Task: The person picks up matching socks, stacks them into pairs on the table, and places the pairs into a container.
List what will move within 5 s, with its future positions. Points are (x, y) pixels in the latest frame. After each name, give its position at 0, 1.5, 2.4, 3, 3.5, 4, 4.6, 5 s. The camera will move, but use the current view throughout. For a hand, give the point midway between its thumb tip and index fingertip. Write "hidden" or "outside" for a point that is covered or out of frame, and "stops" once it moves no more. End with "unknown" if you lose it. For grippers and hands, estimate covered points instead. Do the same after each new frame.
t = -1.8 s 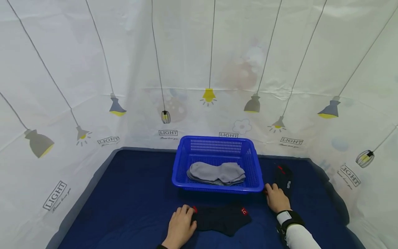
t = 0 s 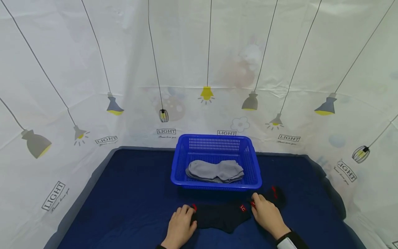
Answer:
black sock with red marks: (274, 199) (194, 204) (201, 208) (210, 211) (218, 213) (222, 214) (225, 215) (225, 215)
left hand: (197, 213) (189, 209) (188, 209) (190, 210) (192, 210) (193, 210) (194, 210) (200, 209)
right hand: (250, 200) (198, 187) (208, 194) (223, 198) (234, 201) (239, 202) (249, 198) (248, 198)

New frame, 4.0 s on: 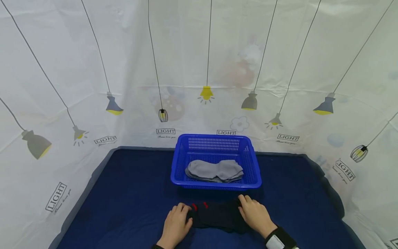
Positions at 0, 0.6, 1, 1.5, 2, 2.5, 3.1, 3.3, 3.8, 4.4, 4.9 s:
left hand: (192, 210) (194, 210) (200, 208) (203, 207) (203, 208) (203, 209) (197, 209) (195, 210) (191, 211) (190, 209) (190, 208)
right hand: (238, 201) (248, 197) (248, 198) (248, 202) (247, 204) (248, 204) (247, 201) (244, 201) (241, 205) stops

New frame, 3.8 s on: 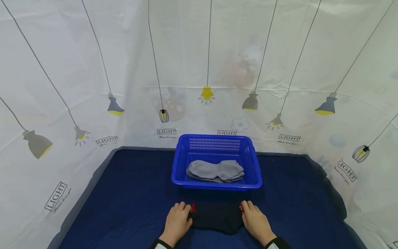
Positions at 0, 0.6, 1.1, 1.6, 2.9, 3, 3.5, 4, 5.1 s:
black sock with red marks: (217, 216) (216, 216) (215, 216) (215, 216) (216, 217) (216, 217) (215, 217) (216, 213) (217, 189)
black sock with red marks: (216, 223) (216, 222) (215, 222) (215, 221) (216, 222) (216, 222) (215, 222) (216, 219) (217, 195)
left hand: (192, 211) (191, 209) (190, 208) (189, 206) (192, 209) (192, 209) (192, 208) (190, 203) (190, 181)
right hand: (241, 205) (240, 204) (239, 206) (239, 207) (236, 207) (236, 207) (236, 208) (239, 203) (241, 181)

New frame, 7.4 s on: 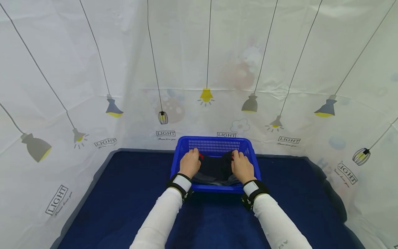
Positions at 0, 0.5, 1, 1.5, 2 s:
left hand: (198, 155) (199, 156) (197, 160) (196, 162) (198, 166)
right hand: (231, 156) (232, 158) (236, 160) (237, 160) (226, 169)

